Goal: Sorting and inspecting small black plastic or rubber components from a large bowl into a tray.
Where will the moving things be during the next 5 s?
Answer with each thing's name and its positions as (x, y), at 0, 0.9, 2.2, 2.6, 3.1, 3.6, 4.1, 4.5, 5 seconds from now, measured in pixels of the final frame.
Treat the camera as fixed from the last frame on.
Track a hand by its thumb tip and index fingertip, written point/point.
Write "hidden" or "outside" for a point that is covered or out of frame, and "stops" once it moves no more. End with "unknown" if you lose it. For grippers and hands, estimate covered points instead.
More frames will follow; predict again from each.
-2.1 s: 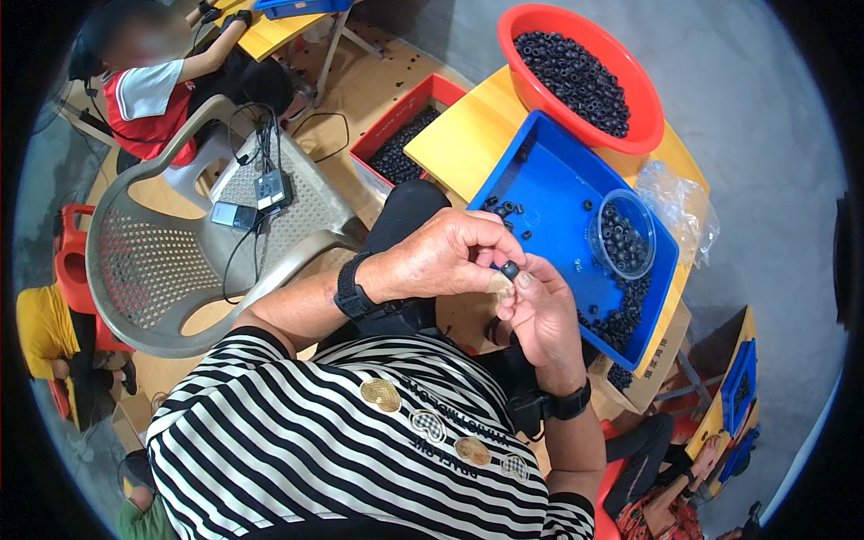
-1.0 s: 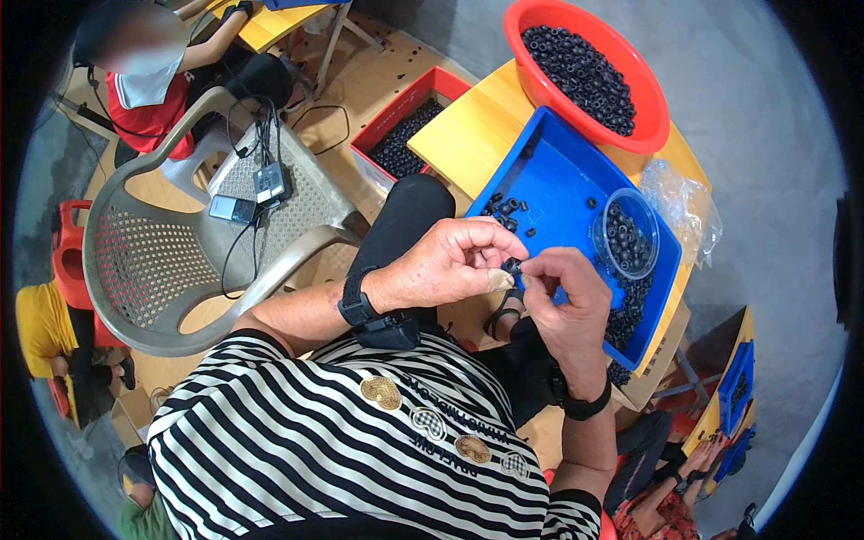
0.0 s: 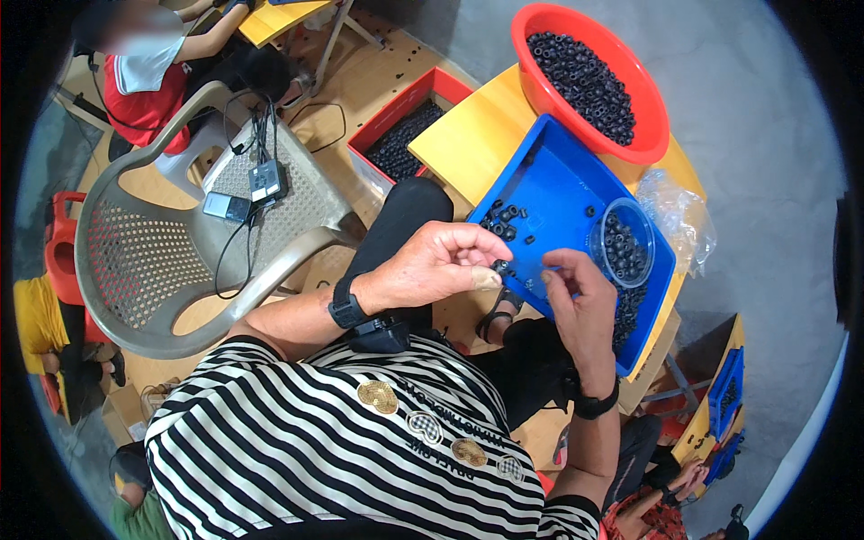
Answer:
black plastic cap: (499, 267) (481, 264) (523, 288) (516, 287) (518, 287) (513, 286) (519, 290) stops
small black plastic insert: hidden hidden (543, 290) (533, 289) (530, 291) (521, 289) hidden hidden hidden
tiny metal spring: (504, 267) (484, 263) hidden hidden hidden hidden hidden hidden hidden
left hand: (495, 282)/(508, 262) (474, 280)/(486, 258) (516, 303)/(530, 281) (512, 304)/(525, 278) (515, 302)/(529, 280) (507, 298)/(523, 280) (506, 286)/(518, 277) (509, 295)/(521, 292) (519, 284)/(524, 287)
right hand: (548, 277)/(552, 262) (535, 230)/(529, 217) (543, 297)/(552, 284) (535, 294)/(542, 281) (534, 296)/(539, 284) (527, 298)/(529, 282) (527, 294)/(534, 283) (519, 298)/(524, 286) (502, 298)/(527, 277)

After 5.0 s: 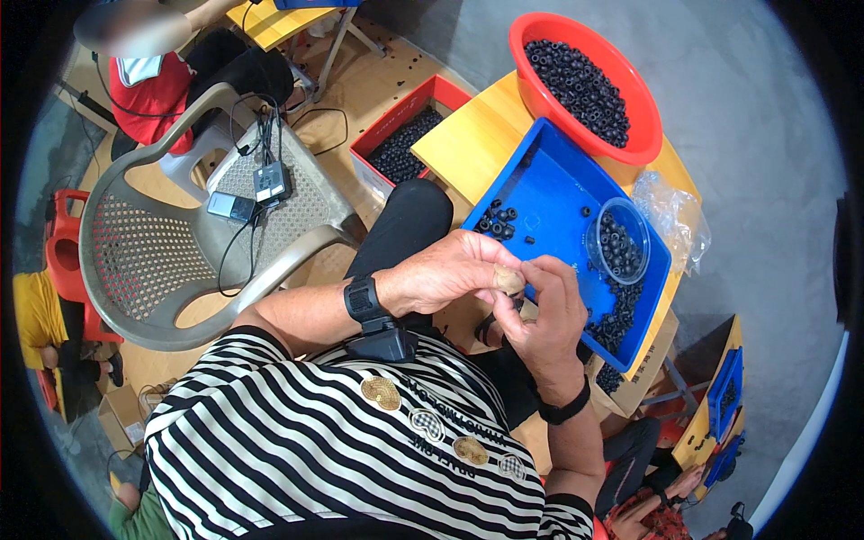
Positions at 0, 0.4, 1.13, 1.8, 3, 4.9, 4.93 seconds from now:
black plastic cap: (522, 281) (524, 281) (524, 287) (524, 292) (556, 283) hidden hidden
left hand: (517, 277)/(522, 280) (510, 280)/(523, 286) (519, 274)/(523, 294) (524, 314)/(500, 315) (517, 301)/(515, 316) (496, 287)/(510, 284) (497, 291)/(511, 288)
right hand: (501, 291)/(525, 268) (509, 288)/(533, 267) (499, 292)/(530, 263) (511, 301)/(547, 301) (567, 286)/(564, 276) (514, 300)/(526, 279) (509, 304)/(521, 284)

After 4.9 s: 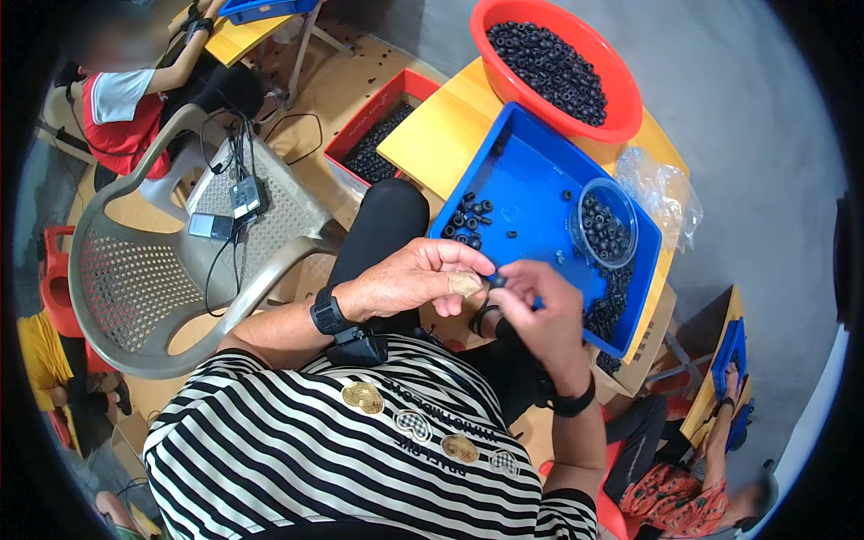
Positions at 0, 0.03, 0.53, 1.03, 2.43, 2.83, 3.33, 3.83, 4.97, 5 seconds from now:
black plastic cap: (495, 281) (491, 286) (476, 289) (462, 292) (461, 288) (460, 290) (455, 287) (454, 286) hidden hidden
left hand: (474, 281)/(489, 276) (476, 285)/(491, 280) (466, 296)/(479, 294) (465, 276)/(471, 296) (465, 273)/(470, 289) (466, 273)/(471, 289) (460, 271)/(466, 286) (458, 270)/(464, 286) unknown
right hand: (496, 292)/(506, 270) (490, 296)/(500, 275) (563, 292)/(566, 283) (562, 291)/(565, 274) (555, 272)/(556, 262) (562, 272)/(564, 255) (547, 272)/(552, 242) (540, 255)/(571, 219) (561, 266)/(573, 242) (561, 268)/(572, 244)

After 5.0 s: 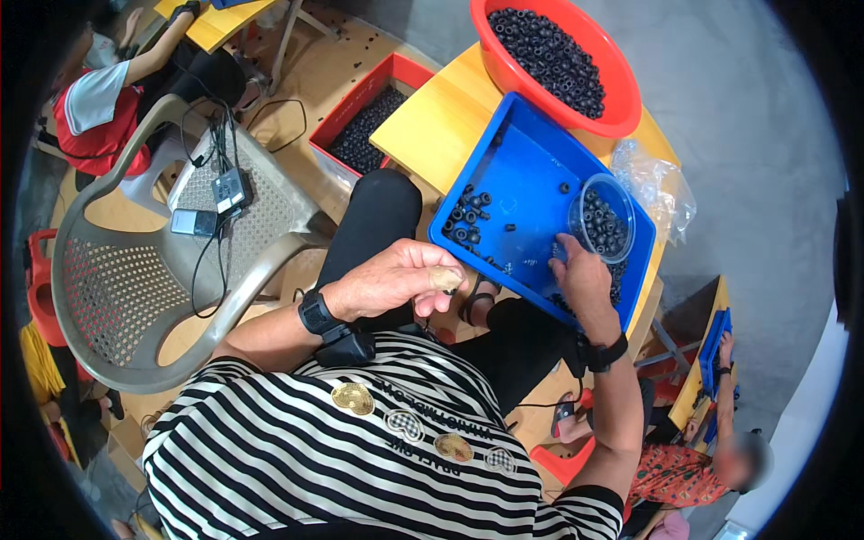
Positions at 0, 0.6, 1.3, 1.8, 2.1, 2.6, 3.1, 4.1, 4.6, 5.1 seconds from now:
black plastic cap: hidden (450, 285) (450, 285) (450, 283) (450, 283) (468, 277) (485, 273) (493, 278) (479, 265) (490, 259)
tiny metal spring: hidden hidden hidden hidden hidden (546, 255) (527, 264) (507, 286) (518, 284) (496, 280)
right hand: (556, 261)/(568, 237) (553, 260)/(557, 248) (566, 266)/(575, 246) (565, 259)/(567, 245) (557, 257)/(560, 243) (553, 259)/(556, 257) (538, 276)/(539, 259) (521, 289)/(526, 278) (523, 288)/(533, 275) (494, 286)/(509, 278)

